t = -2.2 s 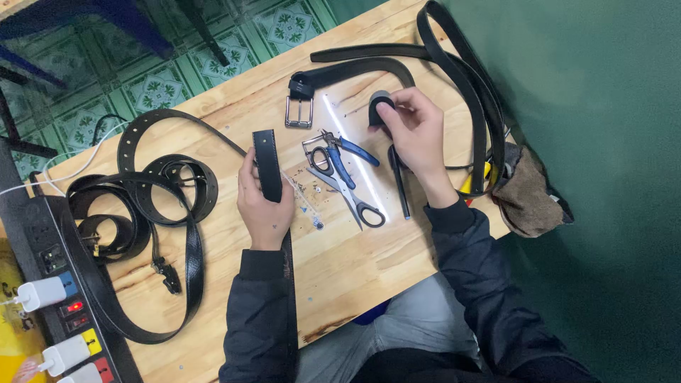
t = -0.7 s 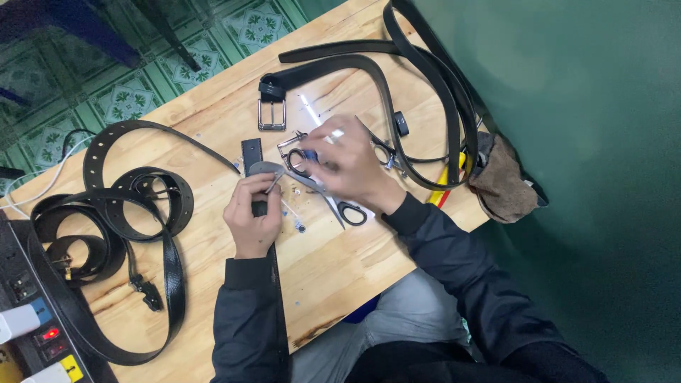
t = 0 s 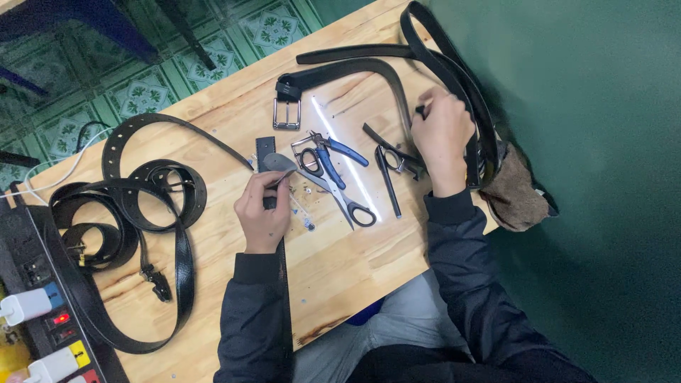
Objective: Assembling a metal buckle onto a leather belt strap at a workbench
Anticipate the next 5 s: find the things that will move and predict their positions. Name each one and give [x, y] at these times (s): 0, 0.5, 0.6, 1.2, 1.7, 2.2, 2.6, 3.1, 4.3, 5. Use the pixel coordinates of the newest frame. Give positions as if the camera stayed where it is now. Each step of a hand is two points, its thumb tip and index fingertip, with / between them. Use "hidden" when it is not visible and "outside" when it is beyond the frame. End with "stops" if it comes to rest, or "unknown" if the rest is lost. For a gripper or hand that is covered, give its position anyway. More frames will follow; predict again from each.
folded black leather tab: [278, 165] [276, 168] [275, 168] [289, 177] [293, 180] [293, 180] [295, 181] [289, 183] [286, 184] [283, 187]
small black leather keeper loop: [421, 111] [324, 134] [313, 142] [304, 172] [299, 177] [297, 179] [299, 179] [292, 181] hidden hidden
left hand: [282, 178]/[282, 178] [278, 177]/[278, 175] [278, 177]/[277, 174] [285, 181]/[272, 170] [292, 184]/[287, 181] [293, 187]/[282, 174] [294, 188]/[280, 173] [294, 188]/[282, 172] [284, 188]/[278, 181] [277, 197]/[272, 191]
right hand: [418, 115]/[423, 103] [323, 140]/[330, 123] [312, 155]/[315, 138] [301, 188]/[300, 161] [297, 188]/[295, 168] [297, 185]/[292, 173] [297, 185]/[292, 175] [296, 182]/[291, 176] [298, 184]/[295, 174] [300, 182]/[298, 176]

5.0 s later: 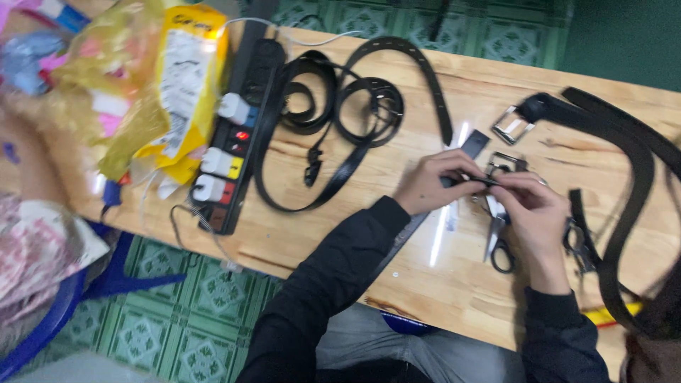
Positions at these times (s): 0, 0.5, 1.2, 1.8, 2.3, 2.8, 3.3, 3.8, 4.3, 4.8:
folded black leather tab: [484, 181] [481, 183] [482, 182] [491, 181] [547, 171] [557, 168] [535, 171] [509, 174] [487, 188] [491, 190]
small black leather keeper loop: hidden hidden hidden [494, 181] [527, 176] [562, 170] [542, 175] [519, 176] hidden hidden
left hand: [482, 185]/[482, 177] [475, 188]/[478, 180] [474, 188]/[477, 181] [478, 183]/[476, 178] [467, 180]/[471, 144] [476, 187]/[488, 137] [487, 194]/[497, 151] [480, 186]/[488, 146] [477, 193]/[476, 162] [477, 189]/[477, 168]
right hand: [493, 188]/[498, 183] [490, 183]/[498, 179] [489, 185]/[498, 179] [491, 188]/[502, 178] [547, 179]/[564, 170] [557, 175]/[563, 161] [526, 180]/[543, 163] [505, 184]/[525, 164] [479, 202]/[490, 175] [485, 204]/[493, 176]

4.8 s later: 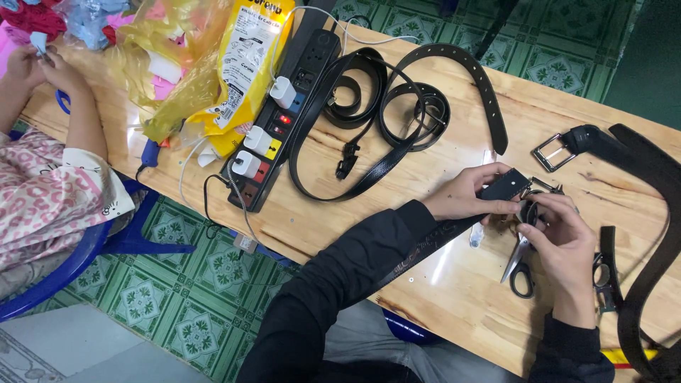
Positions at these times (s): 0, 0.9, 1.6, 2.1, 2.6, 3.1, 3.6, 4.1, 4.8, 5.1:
folded black leather tab: [529, 212] [518, 216] [520, 208] [560, 204] [565, 210] [575, 207] [560, 215] [544, 208] [555, 206] [540, 206]
small black leather keeper loop: hidden hidden hidden [569, 208] [573, 209] [586, 208] [567, 213] [552, 203] [563, 201] [547, 201]
left hand: [518, 208]/[521, 187] [512, 215]/[515, 191] [512, 214]/[522, 180] [511, 195]/[537, 177] [519, 216]/[533, 189] [526, 216]/[540, 196] [527, 210]/[545, 177] [527, 216]/[548, 186] [533, 213]/[552, 177] [523, 212]/[540, 190]
right hand: [521, 225]/[534, 199] [504, 219]/[521, 202] [506, 224]/[530, 198] [547, 216]/[578, 192] [549, 221]/[579, 190] [564, 218]/[593, 191] [549, 226]/[580, 187] [549, 222]/[571, 199] [567, 212]/[582, 196] [554, 212]/[567, 195]

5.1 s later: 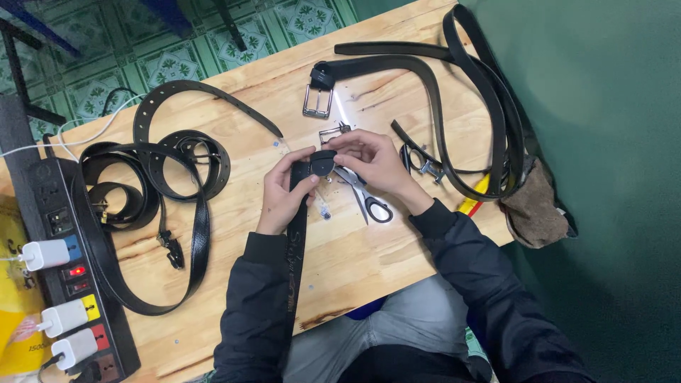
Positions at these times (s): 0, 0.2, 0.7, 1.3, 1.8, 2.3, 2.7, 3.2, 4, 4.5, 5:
black leather belt strap with a punched square end: [297, 239] [297, 239] [297, 240] [292, 247] [282, 258] [278, 265] [271, 266] [276, 263] [287, 234] [291, 248] [291, 248]
folded black leather tab: [322, 163] [323, 163] [316, 171] [310, 178] [289, 179] [269, 182] [269, 183] [278, 180] [300, 158] [307, 166] [310, 172]
small black leather keeper loop: [322, 155] [324, 156] [324, 170] [316, 177] hidden hidden hidden hidden hidden [311, 163] [314, 169]
loose metal pin buckle: [330, 135] [330, 135] [330, 135] [330, 135] [330, 135] [328, 128] [327, 121] [324, 110] [353, 146] [358, 154] [346, 157]
left hand: [317, 177]/[314, 150] [319, 178]/[315, 151] [317, 174]/[315, 156] [307, 172]/[306, 163] [281, 179]/[282, 162] [277, 178]/[276, 171] [273, 179]/[271, 168] [274, 178]/[275, 161] [289, 164]/[282, 153] [317, 173]/[300, 149] [316, 178]/[313, 153]
right hand: [333, 160]/[329, 141] [334, 160]/[330, 141] [327, 173]/[323, 151] [410, 173]/[406, 165] [398, 229]/[387, 228] [315, 142]/[308, 145] [317, 135]/[322, 143] [329, 131]/[329, 131] [358, 150]/[353, 132] [364, 154]/[356, 144] [356, 149]/[349, 141]

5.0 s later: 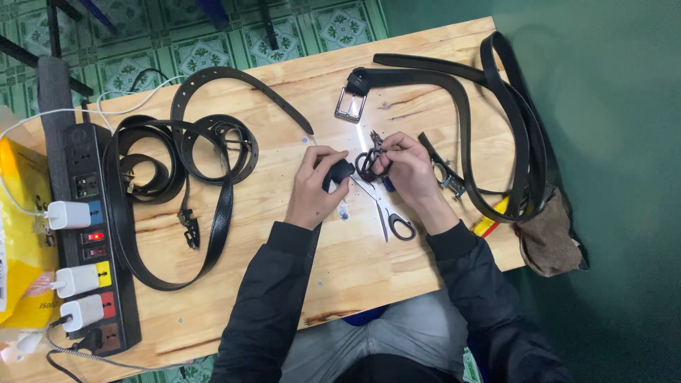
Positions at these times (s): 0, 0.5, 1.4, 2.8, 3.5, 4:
folded black leather tab: [340, 170] [329, 159] [320, 157] [335, 157] [343, 161] [327, 156]
small black leather keeper loop: [345, 168] [329, 157] [312, 156] hidden hidden hidden
left hand: [345, 177]/[347, 152] [338, 166]/[319, 146] [326, 169]/[315, 143] [329, 165]/[328, 144] [332, 167]/[338, 147] [309, 155]/[329, 147]
right hand: [388, 154]/[381, 146] [389, 146]/[386, 139] [367, 165]/[365, 144] [371, 155]/[371, 142] [385, 143]/[388, 133] [368, 162]/[376, 159]

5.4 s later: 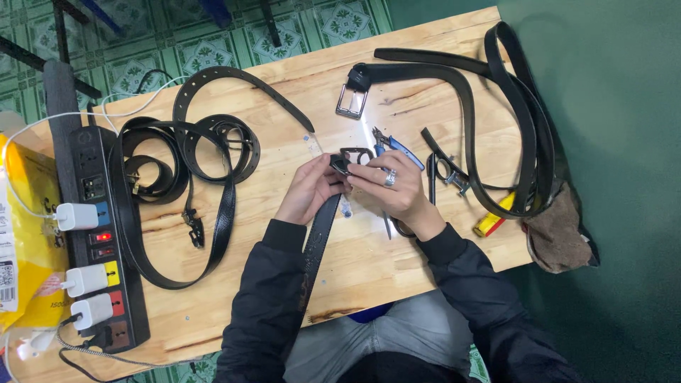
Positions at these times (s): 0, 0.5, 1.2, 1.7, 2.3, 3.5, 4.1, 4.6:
loose metal pin buckle: [356, 159] [344, 152] [342, 156] [346, 160] [346, 165] [346, 162] [348, 173] [355, 175]
left hand: [326, 156]/[345, 155] [328, 157]/[345, 149] [328, 164]/[342, 154] [326, 160]/[343, 151] [332, 161]/[348, 154] [328, 160]/[346, 154] [330, 162]/[347, 157] [317, 152]/[335, 141]
right hand: [350, 179]/[350, 181] [349, 171]/[343, 173] [350, 171]/[349, 165] [343, 181]/[348, 158] [341, 185]/[343, 159] [345, 182]/[346, 154] [351, 175]/[344, 172] [360, 170]/[363, 142]

